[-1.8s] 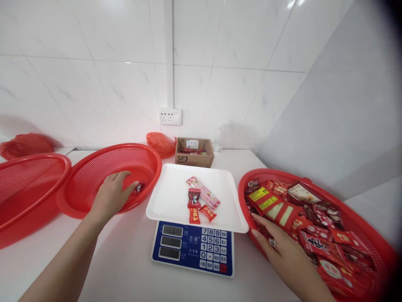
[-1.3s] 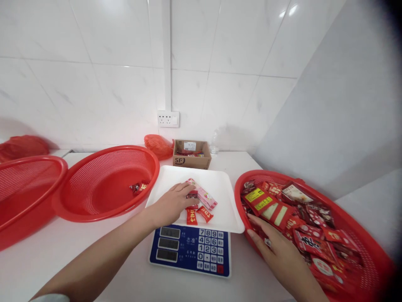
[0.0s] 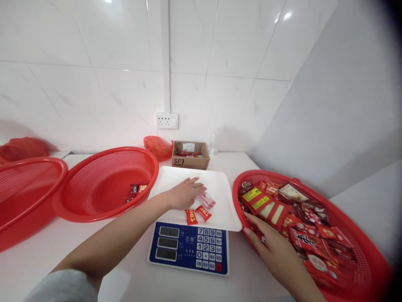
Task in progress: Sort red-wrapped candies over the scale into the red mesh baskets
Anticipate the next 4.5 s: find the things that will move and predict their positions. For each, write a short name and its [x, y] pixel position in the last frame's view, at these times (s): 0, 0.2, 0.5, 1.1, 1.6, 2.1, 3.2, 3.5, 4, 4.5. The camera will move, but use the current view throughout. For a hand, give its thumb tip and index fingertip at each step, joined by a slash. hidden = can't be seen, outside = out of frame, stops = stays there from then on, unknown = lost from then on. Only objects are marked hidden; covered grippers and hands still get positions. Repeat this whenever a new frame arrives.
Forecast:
long pink snack packet: [203, 198] [203, 193] [208, 213] [198, 226] [171, 193] hidden [117, 203] stops
left hand: [192, 197]/[206, 191] [196, 193]/[203, 190] [205, 217]/[212, 210] [194, 229]/[198, 220] [171, 193]/[175, 188] [147, 181]/[145, 168] [175, 206]/[179, 195] [177, 206]/[181, 197] [179, 210]/[184, 201] [181, 204]/[186, 195]
right hand: [247, 227]/[244, 216] [248, 227]/[244, 215] [248, 227]/[243, 215] [248, 228]/[244, 215] [247, 228]/[244, 216] [252, 220]/[243, 213] [234, 211]/[231, 204] [240, 210]/[234, 206] [239, 223]/[234, 208] [255, 232]/[248, 221]

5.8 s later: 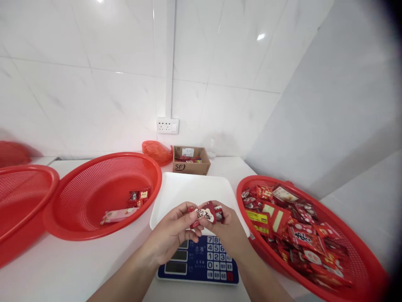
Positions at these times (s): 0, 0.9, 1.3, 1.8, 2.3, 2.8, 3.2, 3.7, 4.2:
maroon candy with white label: [204, 215] [198, 217] [197, 221] [190, 212] [183, 207] [182, 202] stops
red and black candy with white edges: [218, 212] [227, 219] [226, 228] [210, 211] [197, 217] [201, 222] [208, 233] [209, 220] [198, 215]
left hand: [199, 211]/[198, 215] [196, 223]/[196, 208] [195, 228]/[201, 212] [191, 217]/[194, 210] [183, 211]/[182, 208] [202, 220]/[199, 229] [203, 227]/[206, 240] [205, 219]/[202, 217] [196, 217]/[199, 210]
right hand: [196, 222]/[197, 211] [210, 216]/[211, 225] [209, 223]/[207, 224] [203, 211]/[204, 200] [197, 225]/[194, 208] [201, 225]/[196, 211] [204, 244]/[197, 226] [203, 225]/[201, 208] [282, 234]/[274, 215]

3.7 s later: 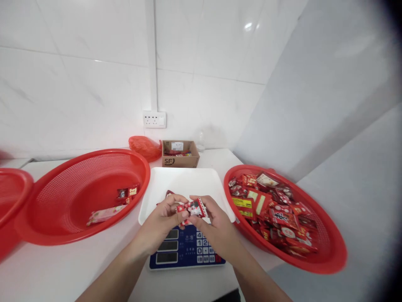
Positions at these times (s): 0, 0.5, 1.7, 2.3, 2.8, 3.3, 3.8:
red and black candy with white edges: [195, 210] [187, 207] [186, 208] [186, 212] hidden hidden hidden
large square red snack packet: hidden hidden hidden hidden [183, 203] [185, 209] [187, 215]
maroon candy with white label: hidden hidden hidden [256, 175] [213, 221] hidden hidden
left hand: [191, 209]/[189, 207] [184, 209]/[187, 202] [185, 215]/[191, 205] [190, 215]/[193, 204] [181, 200]/[186, 195] [183, 208]/[190, 204] [177, 210]/[184, 205]
right hand: [189, 215]/[188, 199] [263, 215]/[257, 200] [236, 191]/[235, 184] [247, 177]/[253, 163] [205, 229]/[211, 205] [200, 222]/[193, 222] [198, 225]/[190, 223]

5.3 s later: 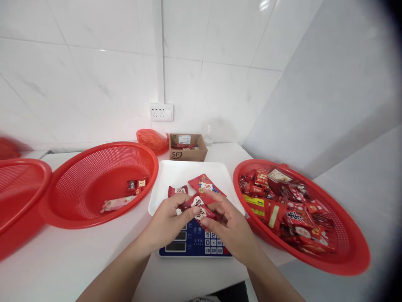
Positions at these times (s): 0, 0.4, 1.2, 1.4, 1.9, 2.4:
maroon candy with white label: [199, 207] [208, 218] [183, 191] [185, 194] [187, 193] [189, 195]
left hand: [199, 205]/[195, 214] [204, 207]/[207, 208] [184, 190]/[189, 190] [178, 195]/[190, 189] [184, 199]/[193, 193] [190, 206]/[195, 197]
right hand: [201, 218]/[200, 192] [200, 232]/[203, 199] [209, 209]/[210, 189] [210, 207]/[207, 192] [203, 209]/[199, 200] [201, 210]/[198, 203]

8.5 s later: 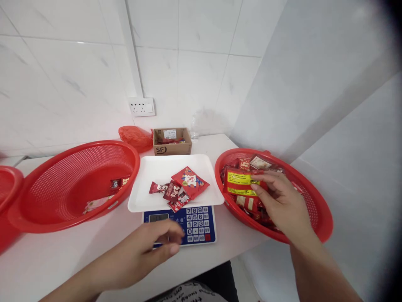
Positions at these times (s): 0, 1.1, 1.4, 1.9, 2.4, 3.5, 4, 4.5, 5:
red packet with yellow label: [242, 183] [247, 198] stops
handful of dark red candies: hidden hidden hidden [239, 160] [168, 190] [156, 208] [154, 194] [151, 193] [150, 202]
left hand: [176, 244]/[181, 241] [151, 194]/[159, 189] [154, 196]/[162, 192] [170, 202]/[174, 181] [162, 193]/[172, 175] [165, 193]/[171, 185] [155, 180]/[163, 178] [152, 177]/[160, 179] [160, 205]/[164, 193]

